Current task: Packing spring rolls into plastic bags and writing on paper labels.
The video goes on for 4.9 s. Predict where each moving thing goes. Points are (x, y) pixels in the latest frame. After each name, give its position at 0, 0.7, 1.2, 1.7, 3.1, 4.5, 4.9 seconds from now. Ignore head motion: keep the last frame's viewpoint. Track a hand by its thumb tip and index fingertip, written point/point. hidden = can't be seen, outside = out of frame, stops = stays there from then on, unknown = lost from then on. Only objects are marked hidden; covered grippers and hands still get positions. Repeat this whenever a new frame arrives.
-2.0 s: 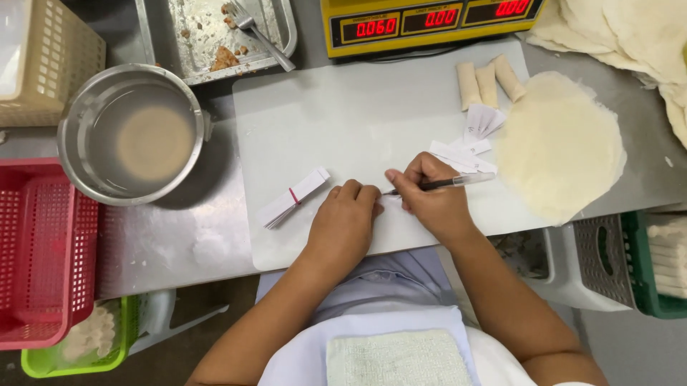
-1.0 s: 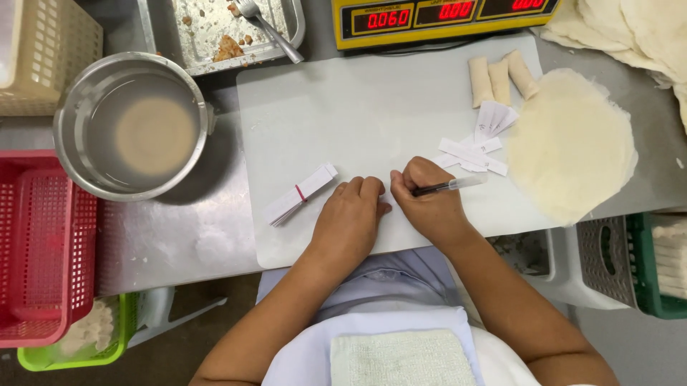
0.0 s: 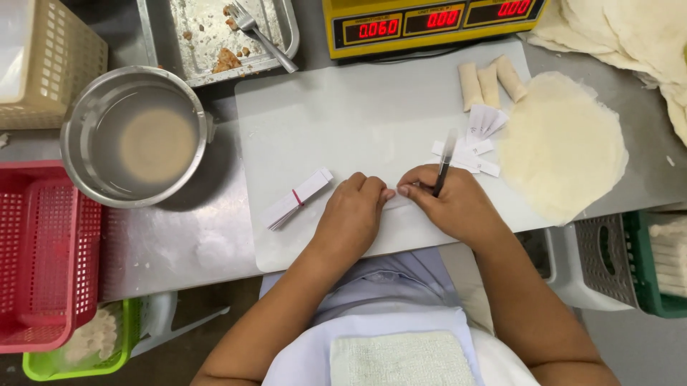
black ballpoint pen: (443, 168) (436, 174) (433, 170) (437, 164) (403, 164) (416, 155) (411, 171)
bundle of paper labels with red rubber band: (297, 198) (297, 198) (297, 198) (297, 198) (344, 192) (344, 188) (349, 187)
white paper label strip: (396, 199) (407, 155) stops
left hand: (386, 191)/(377, 193) (382, 198)/(381, 194) (382, 197)/(380, 193) (387, 192)/(383, 190) (352, 194)/(347, 182) stops
right hand: (404, 187)/(398, 183) (388, 167)/(408, 187) (392, 165)/(410, 185) (404, 185)/(394, 177) (348, 157)/(372, 180) (369, 155)/(363, 159) (365, 193)/(362, 185)

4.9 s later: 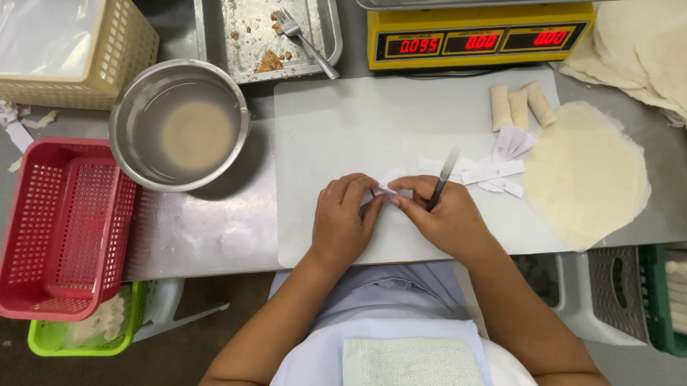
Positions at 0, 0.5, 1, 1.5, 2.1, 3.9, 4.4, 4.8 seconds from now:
black ballpoint pen: (441, 182) (461, 167) (441, 170) (585, 134) (573, 143) (609, 155) (544, 201) (546, 199)
bundle of paper labels with red rubber band: (378, 192) (376, 187) (379, 188) (377, 189) (21, 17) hidden hidden hidden
bunch of loose white paper labels: (501, 163) (501, 163) (501, 163) (501, 163) (501, 163) (501, 163) (515, 163) (529, 171)
white paper label strip: hidden (396, 179) (394, 183) (467, 150) (482, 171) (510, 169) hidden hidden
left hand: (380, 197)/(374, 187) (381, 195)/(372, 173) (384, 196)/(376, 181) (379, 199)/(373, 182) (40, 41)/(11, 21) unknown
right hand: (394, 199)/(391, 191) (408, 176)/(408, 174) (399, 180)/(400, 188) (501, 135)/(497, 141) (512, 131)/(504, 149) (547, 156)/(536, 160) (523, 220)/(514, 206) (527, 225)/(520, 203)

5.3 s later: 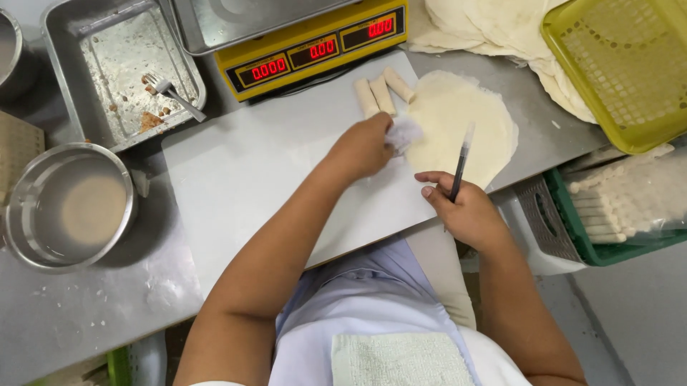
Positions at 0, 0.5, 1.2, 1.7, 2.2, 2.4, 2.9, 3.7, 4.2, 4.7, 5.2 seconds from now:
black ballpoint pen: (459, 172) (385, 156) (474, 161) (497, 171) (488, 140) (421, 127) (397, 157) stops
bunch of loose white paper labels: (401, 135) (335, 151) (374, 149) (393, 144) (382, 151) (371, 139) (384, 156) (372, 155) (331, 152) (293, 152) (266, 150)
left hand: (386, 149)/(384, 133) (347, 154)/(349, 145) (368, 158)/(357, 138) (385, 163)/(380, 146) (405, 152)/(392, 122) (394, 135)/(382, 117) (402, 126)/(406, 131) (348, 130)/(369, 126) (311, 134)/(320, 127) (255, 140)/(266, 132) (183, 138)/(196, 129)
right hand: (428, 196)/(419, 186) (392, 176)/(390, 164) (440, 184)/(437, 181) (457, 190)/(452, 186) (453, 168)/(456, 159) (422, 146)/(437, 134) (404, 151)/(409, 142) (357, 90)/(349, 89) (342, 112)/(340, 101) (277, 178)/(278, 162) (294, 180)/(292, 168)

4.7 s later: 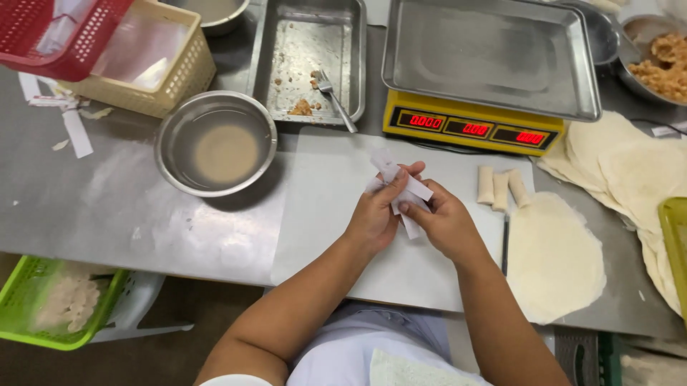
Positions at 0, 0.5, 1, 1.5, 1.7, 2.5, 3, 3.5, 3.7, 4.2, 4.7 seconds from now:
bunch of loose white paper labels: (400, 189) (379, 176) (410, 171) (424, 176) (428, 176) (435, 178) (420, 183) (416, 192) (415, 193) (415, 186) (412, 185)
left hand: (404, 170)/(412, 168) (355, 140)/(366, 138) (377, 160)/(390, 166) (401, 166)/(422, 176) (414, 171)/(432, 174) (426, 180)/(412, 151) (420, 176)/(421, 159) (414, 177)/(424, 165) (407, 176)/(419, 162) (411, 178)/(422, 152) (407, 172)/(395, 144)
right hand: (398, 208)/(403, 195) (409, 217)/(412, 206) (423, 184)/(429, 174) (430, 186)/(434, 173) (434, 189)/(439, 179) (452, 179)/(443, 175) (440, 187)/(427, 186) (440, 186)/(444, 177) (438, 185)/(437, 183) (425, 187)/(428, 188) (416, 190)/(418, 186)

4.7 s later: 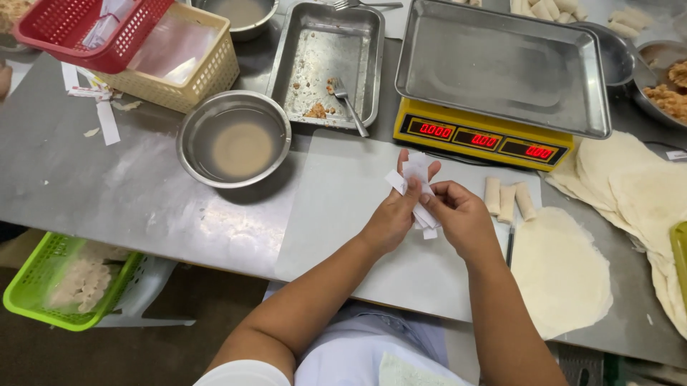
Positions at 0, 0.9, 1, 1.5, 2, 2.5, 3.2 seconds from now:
bunch of loose white paper labels: (416, 191) (415, 181) (412, 185) hidden hidden hidden (439, 248)
left hand: (411, 177)/(402, 151) (421, 183)/(399, 148) (419, 182)/(394, 148) (434, 233)/(439, 218) (419, 238)/(437, 223) (422, 249)/(443, 224) (426, 252)/(446, 228)
right hand: (420, 196)/(422, 193) (424, 203)/(417, 195) (428, 205)/(422, 195) (443, 237)/(434, 227) (442, 240)/(434, 231) (441, 247)/(435, 235) (444, 258)/(443, 237)

